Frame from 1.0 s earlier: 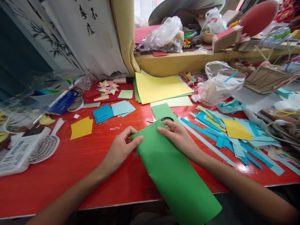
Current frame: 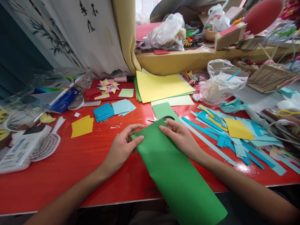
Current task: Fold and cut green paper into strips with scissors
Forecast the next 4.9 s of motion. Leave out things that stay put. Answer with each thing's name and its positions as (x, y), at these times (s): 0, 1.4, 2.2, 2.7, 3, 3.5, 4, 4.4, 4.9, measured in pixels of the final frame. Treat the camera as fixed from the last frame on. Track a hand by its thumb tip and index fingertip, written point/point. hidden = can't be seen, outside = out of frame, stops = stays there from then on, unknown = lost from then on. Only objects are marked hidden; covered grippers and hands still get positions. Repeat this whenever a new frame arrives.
folded dark green paper sheet: (172, 171) (167, 170) (162, 167) (171, 165) (163, 155) (144, 137) (145, 108) (146, 66) (138, 129)
left hand: (145, 136)/(144, 128) (138, 131)/(134, 128) (137, 128)/(134, 129) (139, 131)/(136, 135) (131, 123)/(128, 127) (125, 120)/(117, 118) (133, 126)/(124, 121) (140, 130)/(138, 128) (135, 126)/(134, 118)
right hand: (159, 127)/(161, 131) (160, 123)/(165, 129) (162, 120)/(161, 125) (167, 105)/(164, 106) (127, 119)/(128, 119) (121, 96)/(123, 99) (124, 63)/(127, 68) outside/(139, 10) (155, 123)/(151, 118)

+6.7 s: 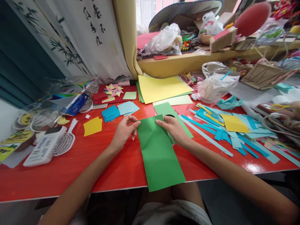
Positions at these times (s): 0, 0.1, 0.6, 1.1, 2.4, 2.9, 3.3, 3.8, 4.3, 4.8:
folded dark green paper sheet: (158, 151) (158, 152) (163, 156) (166, 154) (151, 136) (146, 118) stops
left hand: (141, 122)/(136, 122) (141, 122)/(136, 123) (145, 126)/(139, 128) (147, 130)/(141, 131) (136, 120)/(130, 107) (124, 114)/(118, 108) (126, 114)/(120, 109) stops
right hand: (156, 121)/(158, 125) (156, 121)/(158, 125) (153, 124)/(157, 127) (155, 123)/(164, 128) (164, 134)/(157, 132) (166, 110)/(164, 110) (167, 109)/(165, 111) (168, 108)/(167, 111) (169, 108)/(167, 111) (169, 107)/(169, 112)

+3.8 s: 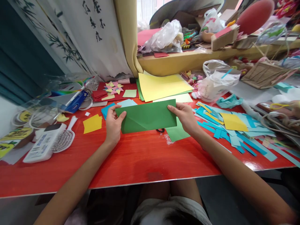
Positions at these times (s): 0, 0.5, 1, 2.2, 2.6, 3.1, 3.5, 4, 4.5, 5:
folded dark green paper sheet: (147, 116) (147, 116) (147, 116) (148, 116) (148, 116) (149, 119) (154, 165) (152, 170) (152, 160) (152, 157)
left hand: (126, 112)/(120, 107) (126, 112)/(120, 107) (126, 112)/(120, 107) (125, 111)/(124, 110) (125, 112)/(124, 110) (127, 112)/(125, 112) (143, 141)/(148, 139) (150, 130)/(146, 134) (142, 122)/(139, 126) (141, 121)/(138, 125)
right hand: (168, 106)/(167, 108) (169, 106)/(167, 109) (169, 105)/(169, 110) (170, 105)/(168, 107) (170, 104)/(168, 107) (169, 106)/(168, 109) (158, 128)/(161, 131) (153, 134)/(157, 138) (154, 122)/(158, 127) (154, 121)/(161, 126)

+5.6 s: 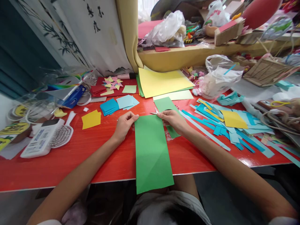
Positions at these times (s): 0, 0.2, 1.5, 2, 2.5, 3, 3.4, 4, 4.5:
folded dark green paper sheet: (152, 151) (150, 148) (155, 172) (133, 135) (102, 90) (154, 124) (156, 138) (157, 139) (157, 143)
left hand: (139, 115)/(135, 122) (138, 115)/(134, 121) (150, 127)/(148, 131) (120, 105)/(119, 108) (59, 96)/(66, 94) (149, 129)/(150, 125) (132, 110)/(137, 114) (139, 116)/(137, 121) (140, 117)/(136, 123)
right hand: (156, 114)/(159, 120) (156, 114)/(157, 120) (145, 133)/(153, 134) (147, 132)/(152, 135) (151, 121)/(150, 125) (161, 112)/(158, 111) (156, 122)/(155, 122) (157, 117)/(155, 117) (155, 119)/(154, 114)

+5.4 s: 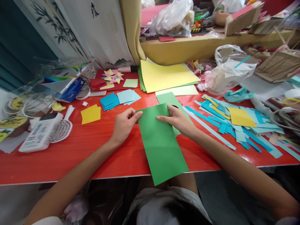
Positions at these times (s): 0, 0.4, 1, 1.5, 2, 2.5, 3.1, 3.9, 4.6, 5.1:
folded dark green paper sheet: (160, 142) (161, 142) (161, 142) (163, 148) (165, 152) (160, 146) (161, 142) (162, 165) (166, 150) (141, 123)
left hand: (142, 112)/(136, 121) (142, 113)/(136, 121) (142, 113)/(137, 121) (145, 116)/(139, 124) (147, 120)/(140, 126) (145, 118)/(139, 124) (142, 113)/(137, 121) (151, 122)/(152, 122) (145, 117)/(144, 121) (119, 99)/(119, 102)
right hand: (158, 117)/(158, 112) (158, 113)/(158, 114) (161, 109)/(161, 116) (159, 113)/(160, 107) (151, 124)/(160, 102) (159, 117)/(162, 116) (164, 106)/(168, 112) (152, 122)/(156, 128) (152, 124)/(157, 131) (160, 116)/(163, 121)

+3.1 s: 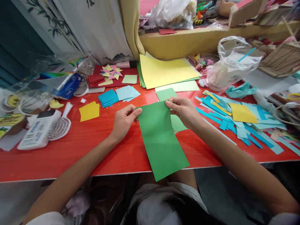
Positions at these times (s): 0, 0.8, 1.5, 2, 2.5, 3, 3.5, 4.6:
folded dark green paper sheet: (161, 139) (162, 162) (166, 147) (140, 119) (130, 107) (154, 116) (152, 125) (153, 124)
left hand: (141, 110)/(136, 118) (151, 118)/(151, 118) (144, 114)/(143, 118) (118, 95)/(117, 99) (97, 84)/(98, 89) (162, 150)/(163, 147) (135, 104)/(132, 98) (145, 113)/(144, 106)
right hand: (164, 102)/(168, 108) (152, 118)/(156, 125) (151, 121)/(156, 128) (160, 112)/(163, 118) (168, 103)/(168, 108) (165, 102)/(165, 103) (162, 110)/(162, 109) (162, 104)/(161, 107)

